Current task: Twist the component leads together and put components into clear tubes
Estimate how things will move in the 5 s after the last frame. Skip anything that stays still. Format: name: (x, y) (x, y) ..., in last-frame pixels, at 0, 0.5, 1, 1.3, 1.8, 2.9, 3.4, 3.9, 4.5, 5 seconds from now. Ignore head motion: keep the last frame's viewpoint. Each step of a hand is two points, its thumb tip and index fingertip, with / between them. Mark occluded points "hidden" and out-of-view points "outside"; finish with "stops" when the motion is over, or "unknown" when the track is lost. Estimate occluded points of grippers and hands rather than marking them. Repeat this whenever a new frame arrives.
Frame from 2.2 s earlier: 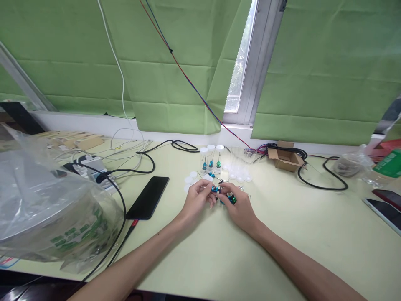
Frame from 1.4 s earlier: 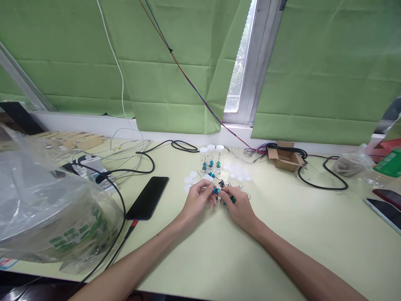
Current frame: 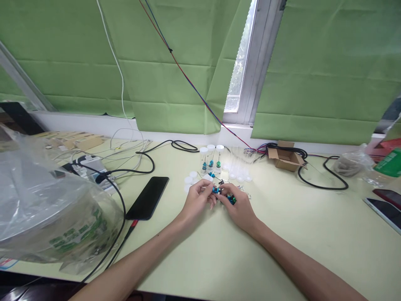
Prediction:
right hand: (220, 194)/(218, 190) (220, 192)/(219, 198) (219, 195)/(218, 192) (219, 194)/(218, 196) (219, 195)/(219, 190) (220, 192)/(218, 191) (225, 186)/(220, 189) (220, 194)/(217, 188) stops

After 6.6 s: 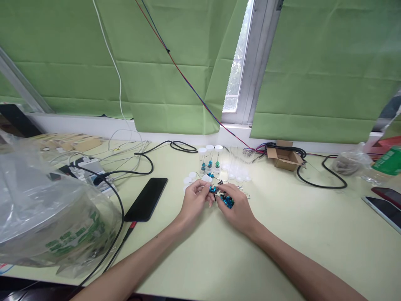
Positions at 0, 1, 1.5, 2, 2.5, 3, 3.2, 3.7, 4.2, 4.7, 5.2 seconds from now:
blue beaded component with wire leads: (213, 190) (213, 190) (213, 190) (215, 192) (215, 192) (217, 192) (218, 190) (221, 193) (224, 190) (236, 180) (233, 183)
left hand: (213, 183)/(212, 189) (213, 183)/(212, 190) (213, 182)/(212, 190) (216, 184)/(214, 192) (217, 185)/(215, 192) (217, 185)/(216, 193) (218, 185)/(216, 187) (221, 192)/(223, 187) (222, 197)/(226, 182) (220, 166)/(221, 167) (233, 169)/(231, 162)
right hand: (220, 197)/(215, 190) (219, 198)/(213, 186) (218, 198)/(212, 185) (220, 196)/(213, 191) (219, 196)/(214, 194) (218, 196)/(215, 191) (221, 192)/(219, 188) (221, 196)/(217, 190) (223, 192)/(219, 190) (233, 183)/(232, 181) (232, 184)/(229, 185)

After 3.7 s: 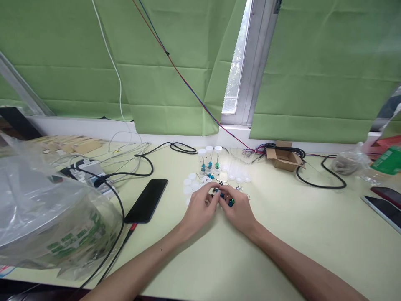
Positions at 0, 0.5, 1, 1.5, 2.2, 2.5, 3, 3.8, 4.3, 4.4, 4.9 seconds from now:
blue beaded component with wire leads: (221, 194) (223, 191) (235, 181) (232, 184) (231, 184) (233, 184) (237, 180) (237, 181) (234, 184) stops
clear plastic tube: hidden hidden hidden hidden hidden (228, 166) (210, 174) (219, 190) stops
left hand: (220, 193)/(222, 188) (222, 198)/(226, 183) (220, 167)/(221, 168) (232, 170)/(231, 163) (236, 169)/(232, 166) (234, 167)/(230, 165) (219, 175)/(215, 174) (221, 192)/(224, 183) stops
right hand: (221, 196)/(217, 191) (223, 193)/(219, 190) (233, 184)/(232, 182) (232, 185)/(229, 186) (230, 186)/(227, 187) (232, 185)/(229, 185) (235, 183)/(234, 182) (242, 175)/(243, 178) (238, 177)/(243, 175) stops

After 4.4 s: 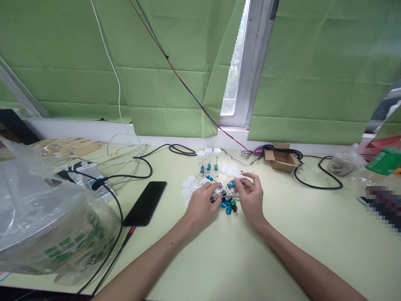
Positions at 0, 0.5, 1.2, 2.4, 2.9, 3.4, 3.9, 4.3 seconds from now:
blue beaded component with wire leads: (232, 186) (230, 185) (228, 187) (224, 190) (220, 193) stops

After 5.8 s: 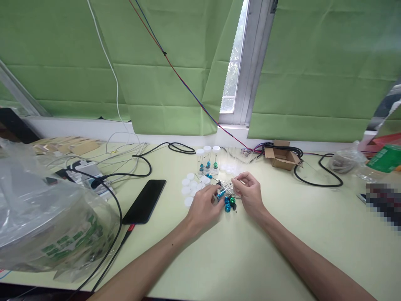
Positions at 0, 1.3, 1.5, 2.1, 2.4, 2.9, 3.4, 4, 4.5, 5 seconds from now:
blue beaded component with wire leads: (221, 195) (215, 192) (215, 192) (213, 194) stops
left hand: (222, 197)/(224, 192) (216, 194)/(219, 186) (216, 194)/(219, 187) (215, 194)/(219, 188) (215, 192)/(220, 185) (216, 195)/(222, 188) (215, 196)/(223, 191) (218, 196)/(223, 189) stops
right hand: (232, 179)/(239, 181) (233, 176)/(238, 187) (232, 177)/(238, 187) (228, 180)/(235, 190) (230, 180)/(230, 184) (231, 188)/(223, 186) (229, 191)/(224, 189) (230, 188)/(222, 187) (231, 189)/(224, 189) (230, 189)/(225, 192)

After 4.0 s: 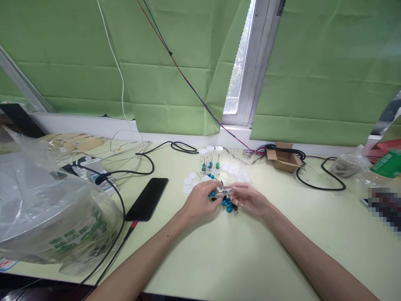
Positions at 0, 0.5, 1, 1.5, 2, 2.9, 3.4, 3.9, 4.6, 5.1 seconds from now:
blue beaded component with wire leads: (213, 195) (213, 195) (213, 195) (213, 196) (214, 196) (207, 188) (208, 189) (204, 188) hidden hidden
clear plastic tube: (219, 193) (219, 192) (219, 193) (219, 193) (220, 193) (209, 183) (212, 184) (207, 181) (201, 177) (202, 178)
left hand: (221, 195)/(225, 189) (221, 196)/(224, 190) (221, 196)/(223, 191) (220, 196)/(222, 193) (219, 197)/(221, 195) (218, 180)/(215, 173) (222, 184)/(219, 179) (218, 179)/(215, 178) (213, 174)/(210, 174) (214, 175)/(211, 174)
right hand: (233, 189)/(225, 187) (233, 189)/(226, 189) (232, 189)/(227, 192) (231, 191)/(228, 193) (230, 193)/(228, 194) (226, 189)/(224, 191) (224, 195)/(222, 199) (222, 195)/(220, 198) (221, 201)/(218, 198) (219, 200)/(217, 194)

